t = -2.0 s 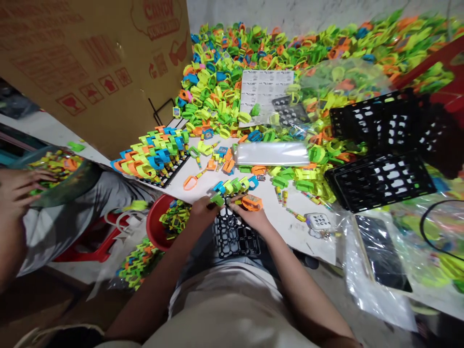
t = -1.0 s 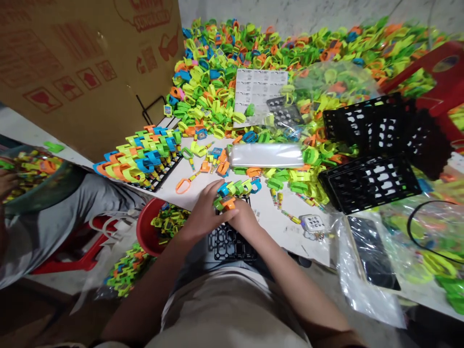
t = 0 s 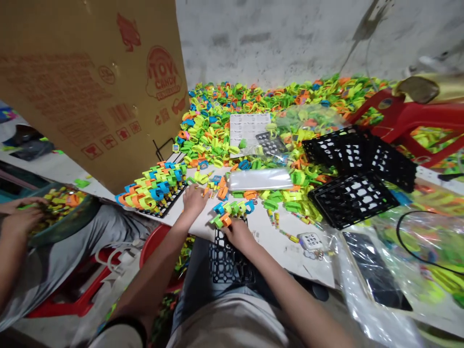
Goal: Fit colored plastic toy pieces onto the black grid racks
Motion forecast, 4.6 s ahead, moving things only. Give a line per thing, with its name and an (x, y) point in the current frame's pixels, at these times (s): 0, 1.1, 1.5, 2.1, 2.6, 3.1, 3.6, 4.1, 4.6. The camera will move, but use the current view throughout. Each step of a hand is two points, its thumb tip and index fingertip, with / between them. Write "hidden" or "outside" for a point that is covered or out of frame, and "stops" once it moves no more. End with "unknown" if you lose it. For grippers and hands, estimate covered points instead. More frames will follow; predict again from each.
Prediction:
black grid rack: (231, 251) (230, 249) (231, 250) (233, 246) (233, 246) (237, 245) (235, 248) (235, 250) (231, 248)
orange toy watch: (206, 191) (246, 224) (229, 219) (227, 217) (227, 217) (227, 217) hidden hidden hidden
green toy watch: (192, 183) (192, 183) (192, 183) (192, 183) (194, 187) (257, 225) (252, 223) (243, 216) (239, 215)
left hand: (210, 191)/(206, 191) (226, 211)/(231, 203) (235, 220)/(232, 201) (197, 207)/(193, 199) (201, 190)/(200, 191) (236, 247)/(242, 247) (240, 216)/(241, 200) (244, 221)/(242, 199) (235, 205)/(233, 193)
right hand: (224, 228)/(222, 228) (232, 225)/(231, 224) (233, 227)/(229, 227) (242, 226)/(237, 220) (241, 238)/(236, 240) (245, 236)/(236, 245) (242, 225)/(239, 224) (242, 226)/(237, 224) (239, 223)/(237, 223)

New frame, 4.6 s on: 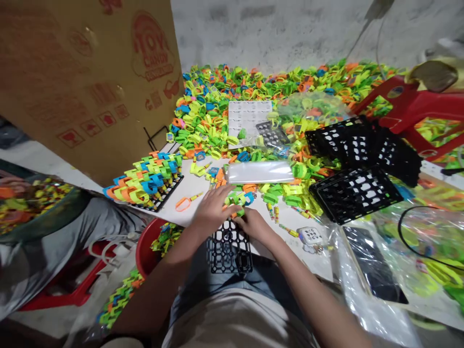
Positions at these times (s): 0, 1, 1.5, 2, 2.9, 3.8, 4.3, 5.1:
black grid rack: (229, 244) (228, 245) (232, 245) (231, 246) (242, 248) (230, 239) (230, 238) (239, 233)
blue toy watch: (212, 173) (212, 173) (212, 173) (212, 173) (263, 228) (211, 219) (219, 220) (219, 220)
orange toy watch: hidden hidden (220, 177) (220, 177) (220, 177) (220, 177) (220, 177) (232, 246)
yellow toy watch: hidden (198, 170) (193, 198) (197, 184) (202, 168) stops
left hand: (233, 199)/(231, 186) (208, 188)/(212, 180) (184, 191)/(191, 189) (209, 143)/(200, 133) (246, 237)/(252, 213) (212, 225)/(207, 208) (198, 194)/(202, 189) (227, 255)/(219, 244)
right hand: (236, 217)/(235, 218) (241, 231)/(238, 232) (239, 239)/(231, 235) (235, 246)/(228, 244) (246, 234)/(245, 236) (217, 229)/(212, 226) (217, 230)/(216, 229) (230, 255)/(225, 244)

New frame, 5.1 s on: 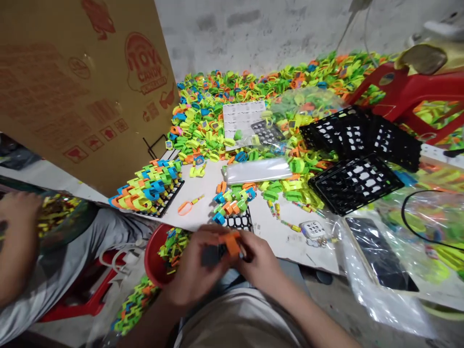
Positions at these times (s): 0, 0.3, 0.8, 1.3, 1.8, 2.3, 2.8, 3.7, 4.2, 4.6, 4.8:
black grid rack: (236, 230) (235, 238) (234, 239) (234, 239) (235, 238) (234, 237) (234, 236) (238, 233) stops
orange toy watch: (231, 244) (251, 225) (236, 225) (227, 221) (226, 219) (226, 214) (226, 215) (226, 215) hidden hidden hidden
yellow toy watch: (201, 171) (201, 171) (201, 171) (201, 171) (201, 171) (201, 171) (200, 169) (220, 204) (263, 212) (247, 217) (234, 211)
left hand: (226, 252)/(216, 241) (223, 232)/(223, 213) (228, 231)/(225, 214) (231, 223)/(229, 214) (232, 220)/(231, 203) (231, 217)/(231, 200) (203, 169)/(198, 167) (218, 212)/(222, 202) (229, 211)/(232, 197) (230, 211)/(232, 196) (235, 215)/(232, 196)
right hand: (231, 253)/(226, 242) (234, 227)/(233, 225) (235, 229)/(227, 228) (227, 230)/(224, 226) (228, 225)/(223, 218) (227, 224)/(225, 220) (225, 223)/(225, 216) (251, 224)/(249, 205) (247, 214)/(245, 210) (235, 219)/(234, 215) (235, 220)/(233, 221)

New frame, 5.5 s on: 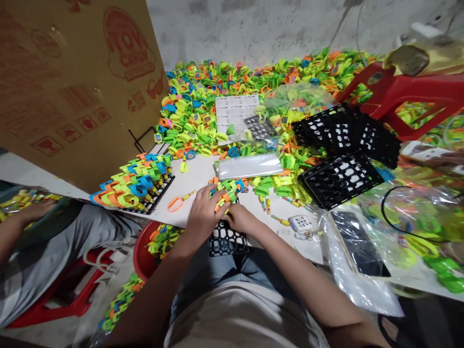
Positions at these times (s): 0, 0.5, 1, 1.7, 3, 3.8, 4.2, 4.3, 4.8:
yellow toy watch: (183, 166) (190, 174) (199, 185) (257, 200) hidden hidden hidden hidden hidden
orange toy watch: (176, 204) (176, 204) (176, 204) (176, 204) (179, 200) (225, 230) (210, 231) (203, 225) (209, 224)
left hand: (226, 203)/(226, 193) (189, 168)/(187, 163) (195, 195)/(205, 196) (238, 191)/(239, 179) (190, 195)/(186, 186) (198, 238)/(200, 223) (212, 239)/(205, 224) (209, 231)/(203, 222) (211, 227)/(207, 223)
right hand: (223, 216)/(220, 214) (236, 230)/(232, 224) (248, 225)/(245, 205) (240, 203)/(241, 204) (248, 211)/(244, 206) (217, 236)/(212, 234) (213, 232)/(210, 232) stops

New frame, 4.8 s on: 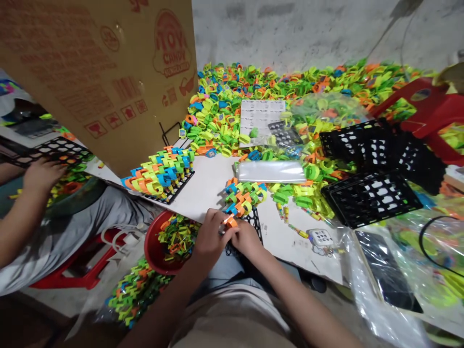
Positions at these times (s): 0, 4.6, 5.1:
black grid rack: (243, 225) (260, 227) (260, 227)
orange toy watch: (230, 222) (248, 218) (248, 218)
red plastic basin: (172, 242) hidden (106, 203)
heap of colorful toy watches: (178, 238) hidden (117, 201)
right hand: (230, 227)/(225, 227) (215, 176)/(213, 174) (207, 131)/(200, 138)

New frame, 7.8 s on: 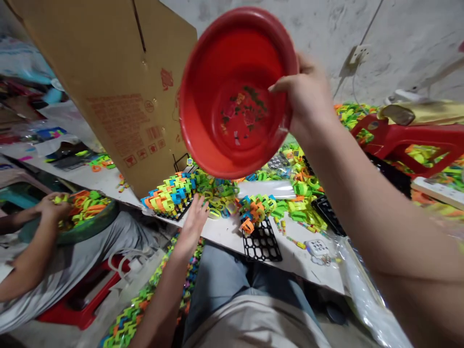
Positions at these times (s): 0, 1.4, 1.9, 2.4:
red plastic basin: (238, 94) hidden hidden (178, 249)

